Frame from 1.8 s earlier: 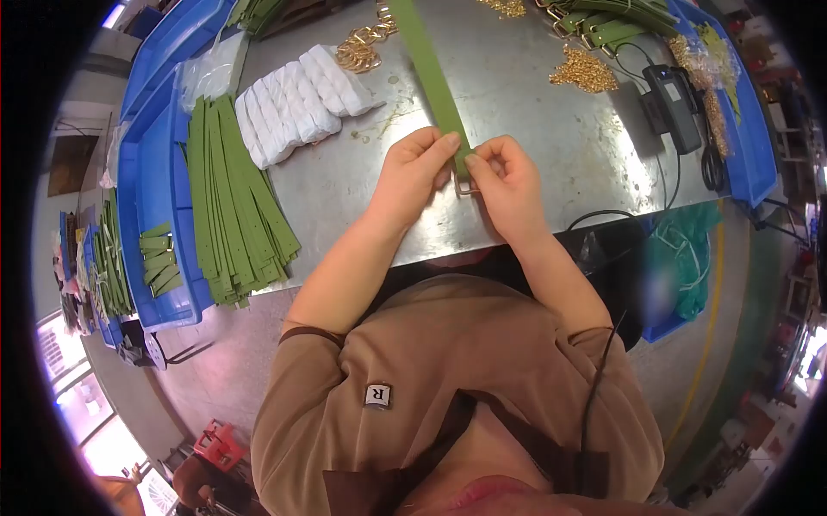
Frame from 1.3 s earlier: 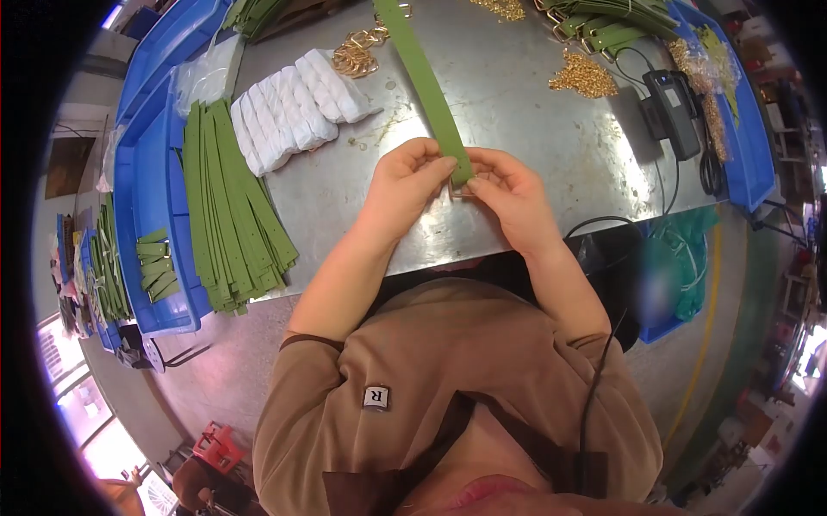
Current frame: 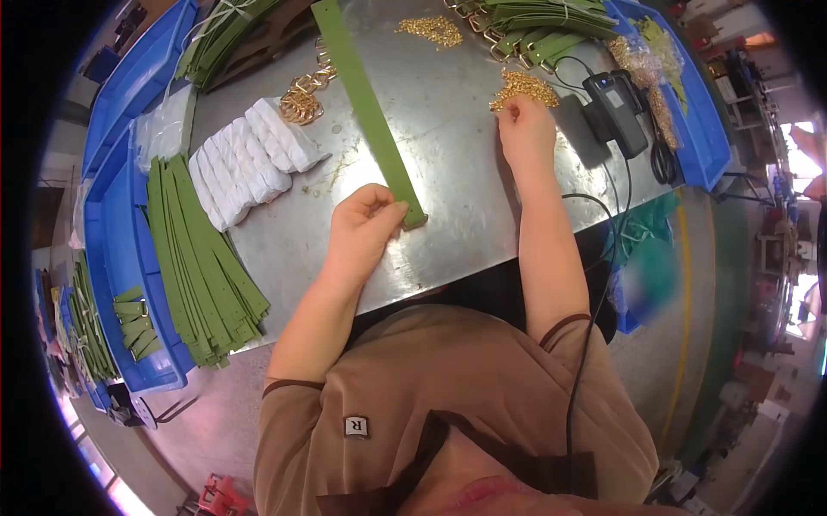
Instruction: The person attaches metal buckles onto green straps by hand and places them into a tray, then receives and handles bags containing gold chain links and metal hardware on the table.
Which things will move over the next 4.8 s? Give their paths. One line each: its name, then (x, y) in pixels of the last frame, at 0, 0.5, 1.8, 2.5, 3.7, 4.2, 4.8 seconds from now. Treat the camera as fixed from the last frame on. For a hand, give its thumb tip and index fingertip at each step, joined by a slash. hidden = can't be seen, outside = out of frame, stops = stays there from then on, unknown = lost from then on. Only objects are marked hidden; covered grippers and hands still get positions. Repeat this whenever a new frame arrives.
green strap: (370, 114) (362, 114) (351, 127) (346, 229) (357, 214) (356, 211) (384, 200)
gold square buckle: (415, 224) (414, 221) hidden hidden (456, 182) stops
small gold rivet: hidden (526, 117) (415, 213) hidden hidden hidden hidden
left hand: (402, 205)/(401, 207) (400, 205)/(398, 206) (406, 213)/(404, 215) (436, 261)/(427, 253) (413, 225)/(422, 202) (415, 214)/(424, 195) (441, 47)/(432, 43)
right hand: (503, 110)/(510, 109) (513, 110)/(517, 112) (422, 221)/(420, 215) (454, 209)/(452, 202) (447, 226)/(439, 198) (445, 222)/(444, 195) (449, 224)/(447, 193)

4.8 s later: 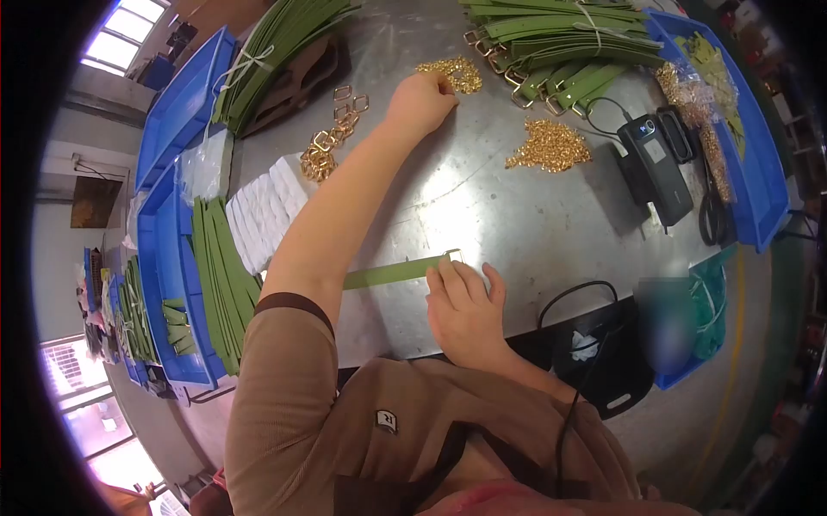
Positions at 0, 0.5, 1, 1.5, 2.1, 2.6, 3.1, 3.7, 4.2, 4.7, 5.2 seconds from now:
green strap: (377, 275) (374, 280) (368, 283) (372, 273) (390, 257) (390, 256) (393, 259) (374, 286) (385, 281) (380, 278) (373, 286)
gold square buckle: (452, 257) (451, 260) (453, 260) (456, 254) (460, 250) (463, 246) (465, 246) (451, 266) (391, 220) (365, 203) (353, 203)
small gold rivet cap: hidden (444, 129) (427, 265) (436, 264) (446, 257) (448, 254) (450, 249) (438, 271) hidden hidden hidden
left hand: (454, 98)/(446, 92) (438, 122)/(433, 128) (420, 262)/(421, 261) (431, 263)/(431, 260) (439, 257)/(436, 254) (443, 254)/(434, 252) (441, 250)/(432, 243) (364, 289)/(357, 278) (384, 303)/(378, 299) (381, 314)/(381, 316) (386, 311)/(377, 319)

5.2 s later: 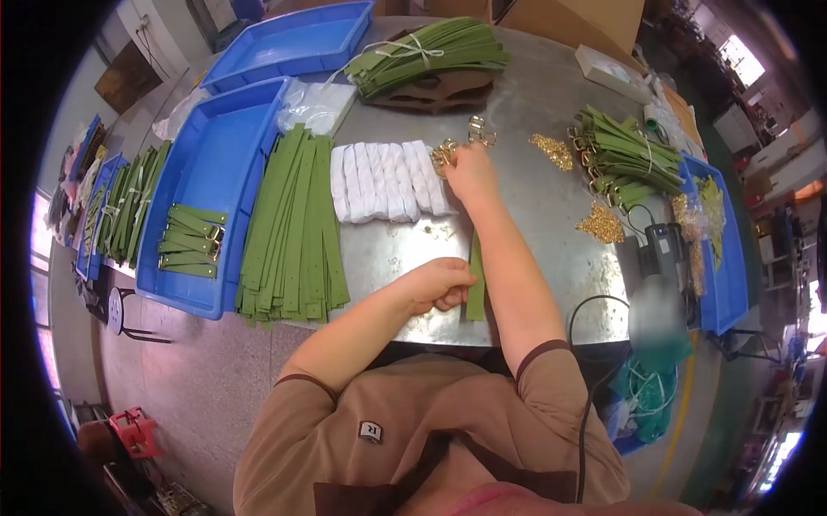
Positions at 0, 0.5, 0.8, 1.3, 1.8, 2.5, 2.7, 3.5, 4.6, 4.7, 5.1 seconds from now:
green strap: (476, 252) (483, 246) (487, 242) (492, 244) (497, 247) (495, 243) (497, 244) (498, 230) (495, 230) stops
gold square buckle: (448, 157) (477, 181) (498, 312) (489, 316) (489, 311) (490, 301) (489, 300) (492, 289) (495, 297) (494, 297) (500, 291)
left hand: (477, 278)/(464, 283) (481, 277)/(475, 279) (484, 267)/(479, 274) (492, 276)/(488, 280) (493, 274)/(486, 278) (492, 270)/(490, 274) (492, 271)/(490, 272) (496, 268)/(493, 269) (497, 270)/(497, 271) stops
right hand: (449, 165)/(455, 160) (486, 185)/(485, 179) (511, 313)/(510, 307) (499, 317)/(497, 313) (501, 311)/(500, 303) (502, 318)/(502, 307) (501, 316)/(502, 309) (499, 290)/(502, 289) (501, 292)/(508, 279) (500, 292)/(505, 281) (509, 287)/(510, 272)

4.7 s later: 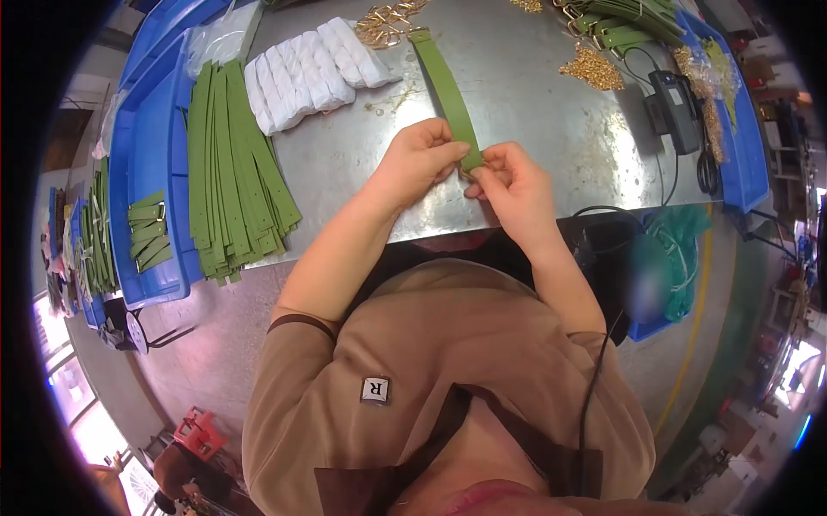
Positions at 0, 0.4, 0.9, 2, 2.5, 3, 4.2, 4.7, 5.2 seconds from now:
green strap: (447, 98) (444, 97) (448, 97) (462, 82) (460, 90) (465, 95) (465, 97) (416, 134) (417, 131)
gold square buckle: (417, 34) (409, 35) (413, 35) (448, 9) (441, 16) (434, 28) (424, 45) (304, 140) (320, 138)
gold square buckle: (470, 179) (476, 170) (471, 173) (481, 166) (480, 173) (485, 174) hidden hidden (510, 126)
small gold rivet: hidden hidden hidden hidden hidden (521, 148) (492, 164) hidden hidden
left hand: (465, 146)/(466, 146) (464, 144)/(470, 141) (468, 146)/(472, 140) (472, 137)/(464, 136) (472, 144)/(464, 146) (478, 145)/(472, 145) (486, 156)/(484, 160) (436, 114)/(446, 128) (416, 159)/(437, 174)
right hand: (477, 172)/(480, 157) (487, 163)/(484, 145) (485, 161)/(485, 146) (560, 61)/(568, 60) (563, 63)/(566, 62) (530, 147)/(527, 141) (495, 168)/(497, 159) (508, 158)/(505, 147) (493, 153)/(489, 134)

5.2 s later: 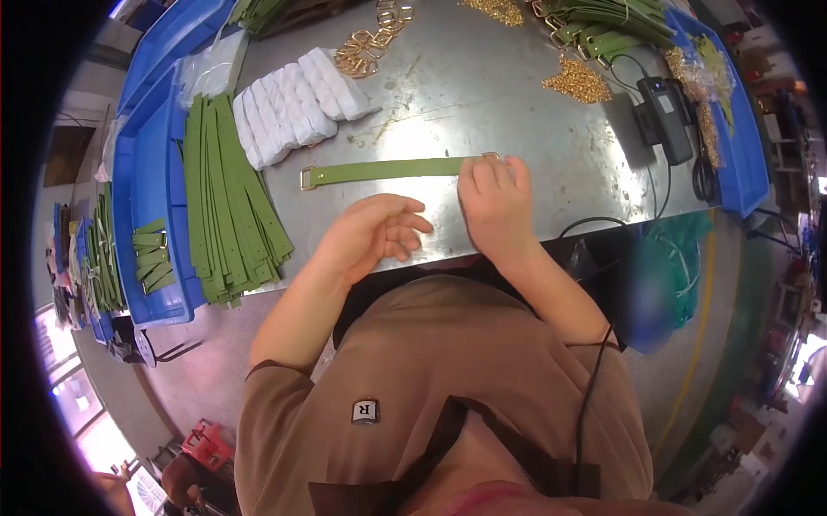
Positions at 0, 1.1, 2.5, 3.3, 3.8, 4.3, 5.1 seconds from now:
green strap: (398, 168) (435, 143) (433, 139) (441, 149) (443, 137) (444, 133) (451, 126)
gold square buckle: (308, 179) hidden hidden (342, 151) (363, 133) (383, 113) (395, 103)
small gold rivet cap: hidden hidden (472, 12) (479, 126) (483, 152) (483, 150) (487, 146)
left hand: (396, 198)/(419, 209) (491, 7)/(483, 1) (470, 9)/(465, 9) (472, 124)/(471, 123) (477, 150)/(475, 148) (474, 150)/(475, 143) (480, 148)/(477, 139)
right hand: (473, 185)/(469, 167) (484, 183)/(485, 156) (479, 188)/(485, 155) (478, 191)/(481, 158) (488, 190)/(488, 162) (489, 187)/(491, 159) unknown

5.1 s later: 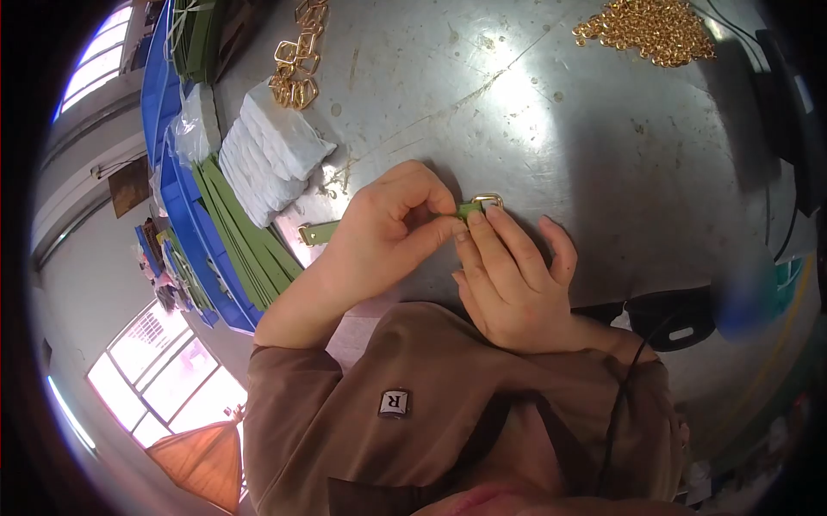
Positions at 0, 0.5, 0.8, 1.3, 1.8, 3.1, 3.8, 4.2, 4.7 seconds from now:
green strap: (390, 223) (391, 224) (398, 230) (399, 246) (243, 308) (219, 316) stops
gold square buckle: (305, 233) (304, 257) (303, 267) (303, 282) hidden hidden hidden hidden hidden
gold square buckle: (487, 205) (489, 205) (490, 207) (474, 234) (307, 343) hidden hidden hidden hidden
green strap: hidden hidden hidden hidden hidden (270, 241) (268, 284) (290, 260) (381, 177)
gold square buckle: hidden hidden hidden hidden hidden hidden (315, 124) (344, 115) (433, 111)
small gold rivet cap: (461, 221) (461, 210) (468, 212) (458, 237) hidden hidden hidden hidden hidden
left hand: (452, 226)/(442, 217) (450, 211)/(439, 199) (452, 215)/(439, 200) (389, 254)/(380, 240) (212, 291)/(217, 281) (270, 249)/(264, 248) (275, 295)/(277, 283) (313, 287)/(315, 269) (381, 187)/(394, 169)

